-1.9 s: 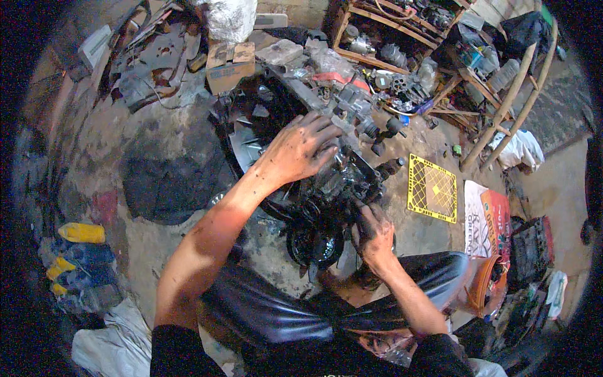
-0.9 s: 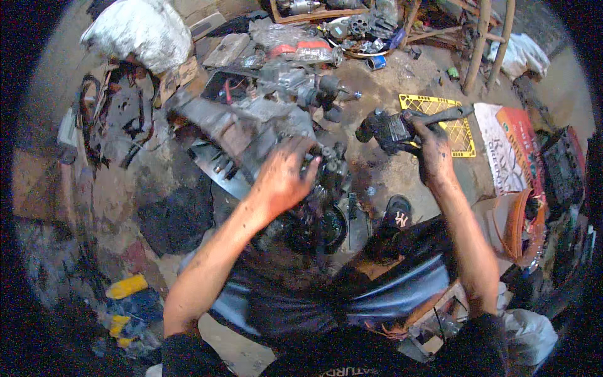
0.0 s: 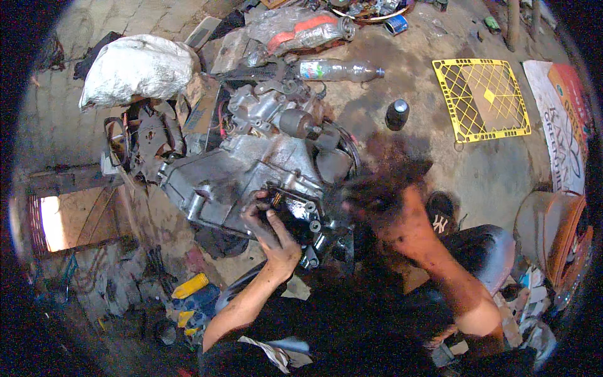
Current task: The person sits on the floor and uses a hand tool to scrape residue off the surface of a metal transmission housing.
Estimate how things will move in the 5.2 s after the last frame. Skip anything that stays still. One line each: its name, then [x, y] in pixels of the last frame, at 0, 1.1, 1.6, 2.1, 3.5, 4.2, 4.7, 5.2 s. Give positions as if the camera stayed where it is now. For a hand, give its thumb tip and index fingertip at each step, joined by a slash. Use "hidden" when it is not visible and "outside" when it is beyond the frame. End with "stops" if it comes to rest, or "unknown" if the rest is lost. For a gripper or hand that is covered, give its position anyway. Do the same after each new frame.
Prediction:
dark-handled cleaning brush: [391, 184] [389, 187] [380, 190] [373, 228] [374, 238] [351, 252] [335, 262] [389, 200]
left hand: [269, 217]/[265, 206] [266, 205]/[248, 192] [266, 203]/[259, 194] [265, 206]/[263, 196] [267, 196]/[250, 184] [254, 183]/[233, 175] [259, 186]/[228, 180] [308, 202]/[292, 174]
right hand: [356, 204]/[360, 187] [363, 218]/[369, 200] [355, 207]/[364, 190] [353, 226]/[363, 216] [359, 238]/[365, 227] [332, 247]/[343, 237] [327, 258]/[331, 248] [368, 194]/[375, 191]

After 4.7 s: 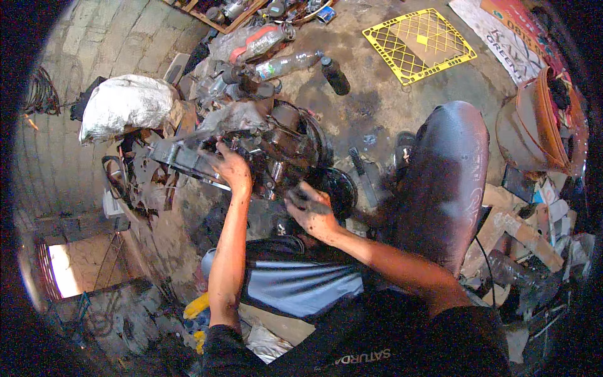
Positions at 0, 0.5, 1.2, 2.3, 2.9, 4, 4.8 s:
dark-handled cleaning brush: [303, 201] [347, 143] [328, 121] [361, 174] [388, 184] [350, 171] [350, 171]
long flat metal file: [363, 177] [363, 177] [363, 177] [363, 177] [363, 177] [295, 139] [293, 167]
left hand: [223, 143]/[202, 149] [257, 136]/[242, 119] unknown
right hand: [297, 202]/[299, 192] [327, 144]/[334, 142] [305, 127]/[312, 120] [352, 176]/[352, 169] [390, 184]/[390, 169] [295, 163]/[301, 147] [298, 185]/[305, 157]

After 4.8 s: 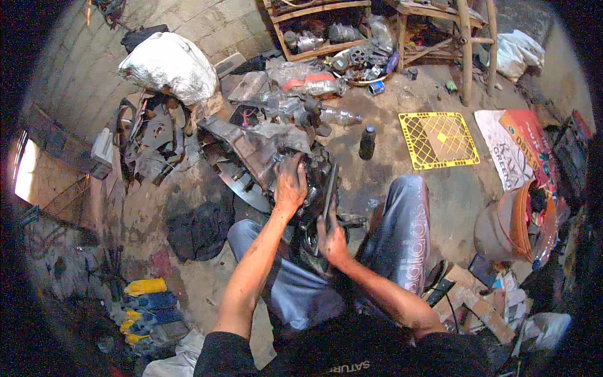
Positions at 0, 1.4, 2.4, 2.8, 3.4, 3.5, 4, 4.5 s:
long flat metal file: [330, 196] [334, 183] [336, 194] [338, 183] [334, 181] [336, 181] [336, 184] [336, 192]
left hand: [301, 167]/[300, 155] [314, 174]/[308, 160] [315, 172]/[310, 162] [316, 172]/[311, 161] [313, 173]/[309, 163] [313, 174]/[309, 164] [316, 173]/[312, 161] [316, 174]/[314, 162]
right hand: [323, 212]/[336, 194] [319, 206]/[340, 185] [324, 206]/[340, 186] [325, 198]/[333, 185] [326, 199]/[338, 182] [326, 200]/[337, 182] [331, 201]/[338, 189] [326, 209]/[339, 189]

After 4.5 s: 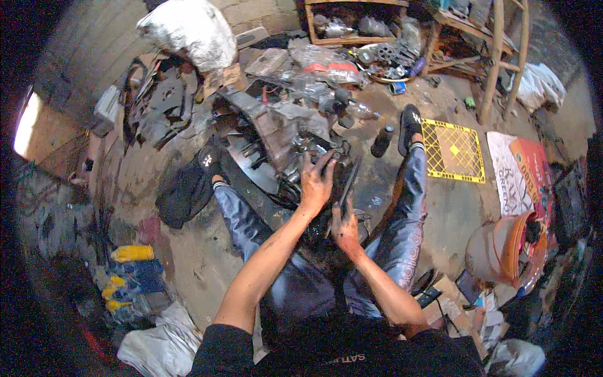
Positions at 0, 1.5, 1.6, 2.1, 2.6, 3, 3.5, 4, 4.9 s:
long flat metal file: [349, 187] [342, 191] [351, 170] [344, 190] [344, 181] [338, 192] [340, 159] [342, 153] [348, 154]
left hand: [332, 165]/[331, 153] [325, 167]/[324, 156] [323, 167]/[322, 156] [325, 165]/[324, 155] [320, 165]/[319, 156] [316, 167]/[317, 158] [308, 172]/[303, 164] [316, 184]/[316, 168] [326, 177]/[317, 167]
right hand: [336, 201]/[351, 183] [327, 205]/[349, 189] [326, 199]/[349, 184] [327, 210]/[348, 193] [323, 207]/[344, 187] [323, 212]/[342, 192] [344, 198]/[346, 173] [355, 185]/[354, 173] [356, 174]/[356, 172]

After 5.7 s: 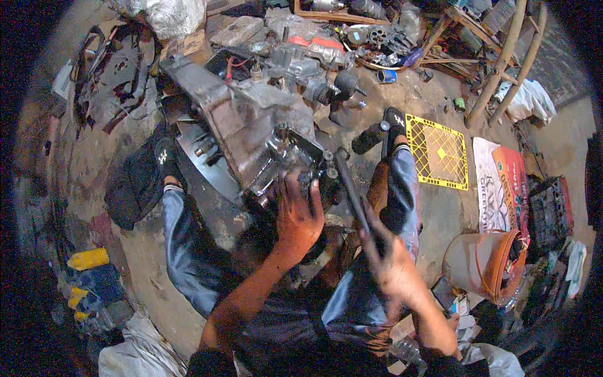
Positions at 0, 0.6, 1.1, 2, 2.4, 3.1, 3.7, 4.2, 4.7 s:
long flat metal file: [353, 198] [357, 210] [347, 200] [325, 213] [315, 236] [310, 225] [338, 201] [333, 212] [341, 159]
left hand: [316, 188]/[301, 173] [312, 184]/[298, 168] [301, 197]/[294, 179] [291, 158]/[279, 147] [327, 173]/[331, 155] [330, 164]/[329, 158] [332, 163]/[331, 158] [329, 166]/[330, 159] [326, 159]/[327, 152]
right hand: [361, 235]/[364, 210] [366, 262]/[366, 228] [353, 255]/[361, 216] [305, 238]/[331, 211] [316, 274]/[340, 245] [289, 253]/[334, 224] [307, 232]/[351, 203] [302, 241]/[354, 210] [318, 209]/[349, 166]

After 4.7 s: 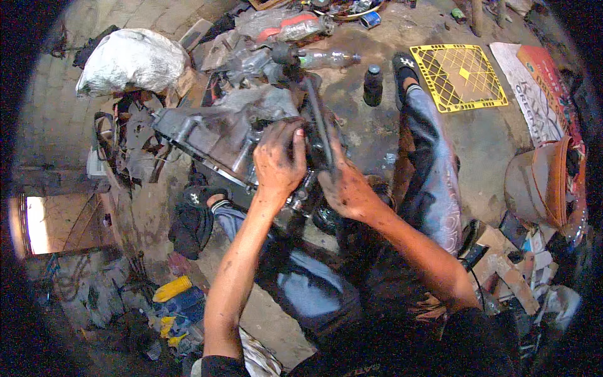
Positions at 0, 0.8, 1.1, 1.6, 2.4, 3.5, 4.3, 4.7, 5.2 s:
long flat metal file: [319, 124] [341, 147] [339, 155] [328, 184] [338, 162] [336, 169] [336, 168] [346, 149] [353, 158]
right hand: [318, 180]/[331, 128] [327, 189]/[351, 141] [316, 195]/[347, 148] [313, 231]/[340, 180] [315, 213]/[345, 164] [314, 207]/[349, 168] [326, 220]/[354, 179] [332, 195]/[341, 164] [342, 188]/[352, 182]

